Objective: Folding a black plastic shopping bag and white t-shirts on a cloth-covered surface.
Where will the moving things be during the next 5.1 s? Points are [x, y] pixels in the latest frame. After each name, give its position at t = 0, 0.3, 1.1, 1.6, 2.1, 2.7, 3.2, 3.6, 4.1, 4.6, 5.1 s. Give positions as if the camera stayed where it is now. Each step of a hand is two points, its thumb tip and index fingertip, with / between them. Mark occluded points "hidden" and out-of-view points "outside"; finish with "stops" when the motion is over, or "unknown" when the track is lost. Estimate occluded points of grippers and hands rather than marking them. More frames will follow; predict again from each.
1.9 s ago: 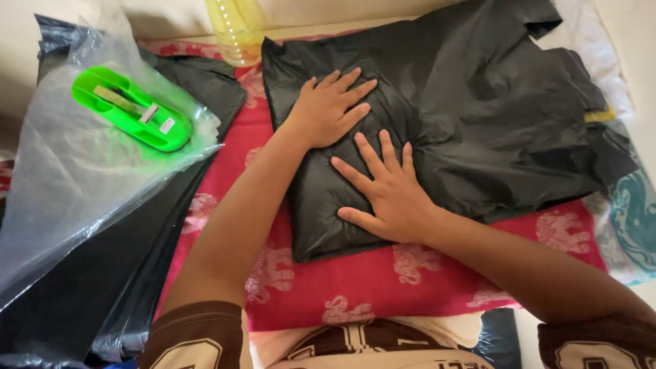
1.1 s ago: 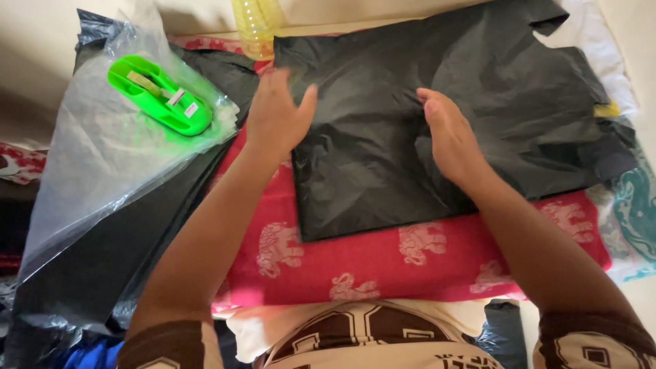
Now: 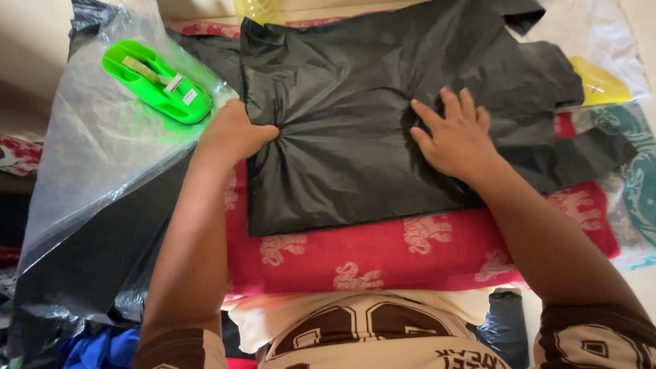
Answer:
black plastic shopping bag: [402, 118] [398, 120] [406, 118] [417, 121] [424, 114] [423, 115] [409, 114] [400, 119] [399, 116] [462, 97] [455, 110]
left hand: [275, 128]/[241, 117] [333, 124]/[307, 72] [341, 118]/[327, 88] [417, 91]/[403, 86] [420, 77]/[405, 57] [402, 44]/[381, 19] [271, 123]/[243, 125] [273, 132]/[257, 140] [315, 41]/[296, 28] [497, 119]/[464, 92] [421, 177]/[419, 131]
right hand: [416, 132]/[421, 107] [391, 134]/[410, 87] [397, 140]/[422, 95] [407, 227]/[436, 159] [412, 226]/[444, 158] [422, 229]/[440, 160] [393, 110]/[408, 85] [386, 96]/[403, 88] [371, 104]/[366, 106] [469, 94]/[468, 84] [509, 72]/[505, 78]

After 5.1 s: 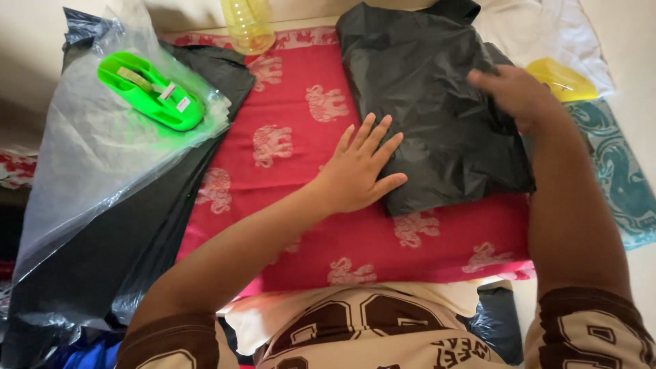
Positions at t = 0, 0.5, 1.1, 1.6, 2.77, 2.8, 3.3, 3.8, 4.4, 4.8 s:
black plastic shopping bag: [430, 113] [374, 138] [372, 140] [370, 138] [362, 145] [362, 147] [368, 145] [362, 153] [370, 151] [374, 156]
left hand: [402, 177]/[397, 133] [451, 257]/[425, 192] [250, 163]/[222, 141] [251, 179]/[255, 180] [239, 118]/[245, 111] [240, 116]/[246, 109] [247, 115]/[252, 105] [249, 109]/[250, 105] [263, 108]/[263, 100] [289, 125]/[288, 97]
right hand: [477, 76]/[475, 82] [404, 113]/[394, 93] [491, 132]/[512, 155] [479, 194]/[473, 194] [382, 101]/[381, 75] [368, 102]/[368, 75] [289, 111]/[303, 98] [296, 115]/[327, 110] [420, 89]/[431, 85] [457, 74]/[459, 69]

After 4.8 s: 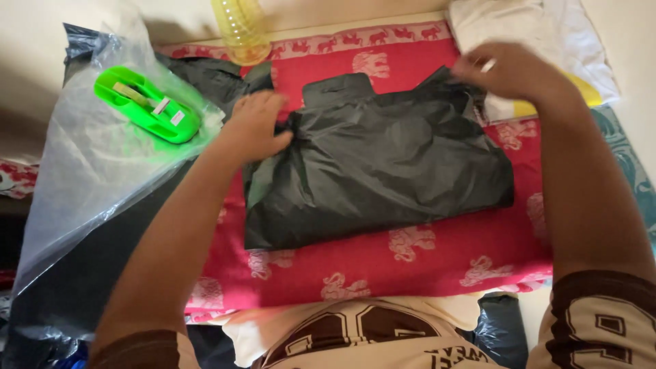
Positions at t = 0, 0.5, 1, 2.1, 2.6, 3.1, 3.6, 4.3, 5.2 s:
black plastic shopping bag: [377, 161] [386, 164] [388, 170] [385, 174] [387, 169] [390, 178] [389, 178] [386, 177] [384, 176]
left hand: [291, 132]/[289, 103] [434, 106]/[421, 95] [432, 118]/[419, 107] [372, 139]/[365, 125] [328, 121]/[316, 123] [341, 120]/[335, 110] [293, 92]/[285, 98] [283, 94]/[281, 64] [351, 139]/[344, 116]
right hand: [461, 75]/[464, 69] [485, 75]/[483, 73] [468, 12]/[464, 4] [440, 28]/[427, 24] [430, 79]/[434, 69] [472, 135]/[478, 135] [396, 145]/[382, 113] [344, 176]/[329, 129] [421, 137]/[419, 118]

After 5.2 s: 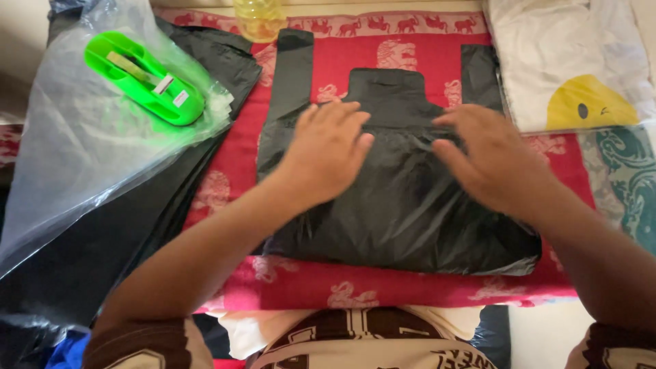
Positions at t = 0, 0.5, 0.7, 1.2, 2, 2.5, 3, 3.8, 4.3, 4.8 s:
black plastic shopping bag: [398, 182] [386, 180] stops
left hand: [366, 139]/[362, 114] [378, 146]/[373, 123] [364, 158]/[368, 131] [364, 158]/[368, 133] [364, 157]/[367, 132] [355, 177]/[352, 131] [355, 176]/[333, 126] [354, 174]/[332, 128] [338, 153]/[327, 124] [323, 138]/[328, 125]
right hand: [443, 146]/[442, 124] [381, 143]/[384, 124] [381, 157]/[383, 130] [378, 159]/[379, 131] [378, 159]/[381, 131] [386, 175]/[391, 127] [381, 195]/[397, 137] [378, 192]/[393, 138] [403, 174]/[412, 126] [434, 153]/[430, 133]

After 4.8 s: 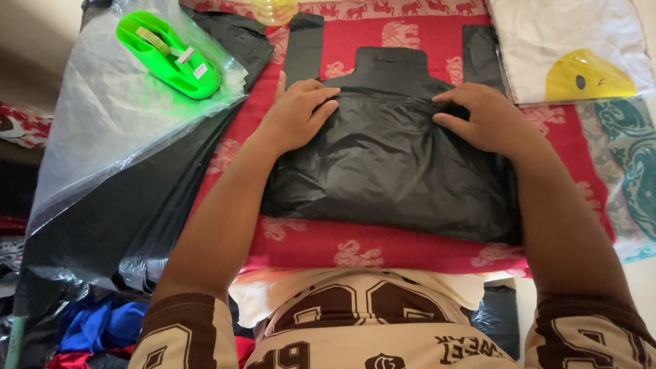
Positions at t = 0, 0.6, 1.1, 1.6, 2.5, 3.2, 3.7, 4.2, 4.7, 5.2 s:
left hand: [332, 106]/[337, 95] [333, 115]/[327, 115] [328, 113]/[320, 113] [326, 121]/[317, 123] [285, 124]/[270, 129] [271, 120]/[264, 121] [271, 125]/[261, 126] [278, 94]/[275, 94] [288, 94]/[264, 88] [291, 87]/[266, 70]
right hand: [442, 120]/[438, 101] [434, 116]/[437, 115] [439, 116]/[440, 115] [437, 120]/[443, 125] [490, 99]/[501, 100] [496, 109]/[502, 108] [489, 115]/[487, 110] [483, 106]/[483, 100] [477, 94]/[494, 84] [492, 79]/[510, 57]

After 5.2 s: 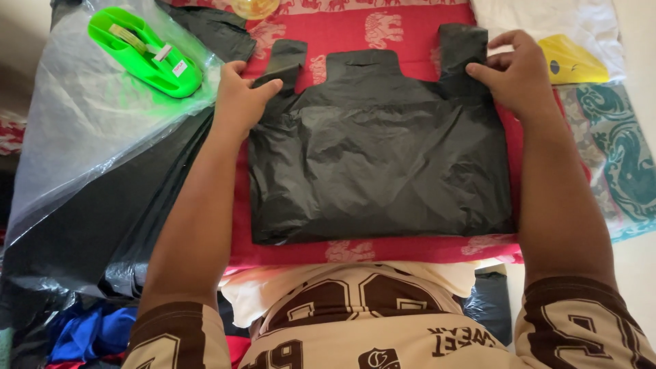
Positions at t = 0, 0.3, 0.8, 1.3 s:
black plastic shopping bag: [377, 154] [376, 157] [375, 151] [378, 123]
left hand: [274, 86]/[248, 70] [273, 84]/[265, 60] [270, 63]/[276, 52] [258, 7]/outside
right hand: [476, 72]/[492, 50] [464, 85]/[469, 41] [467, 65]/[462, 54] [489, 12]/outside

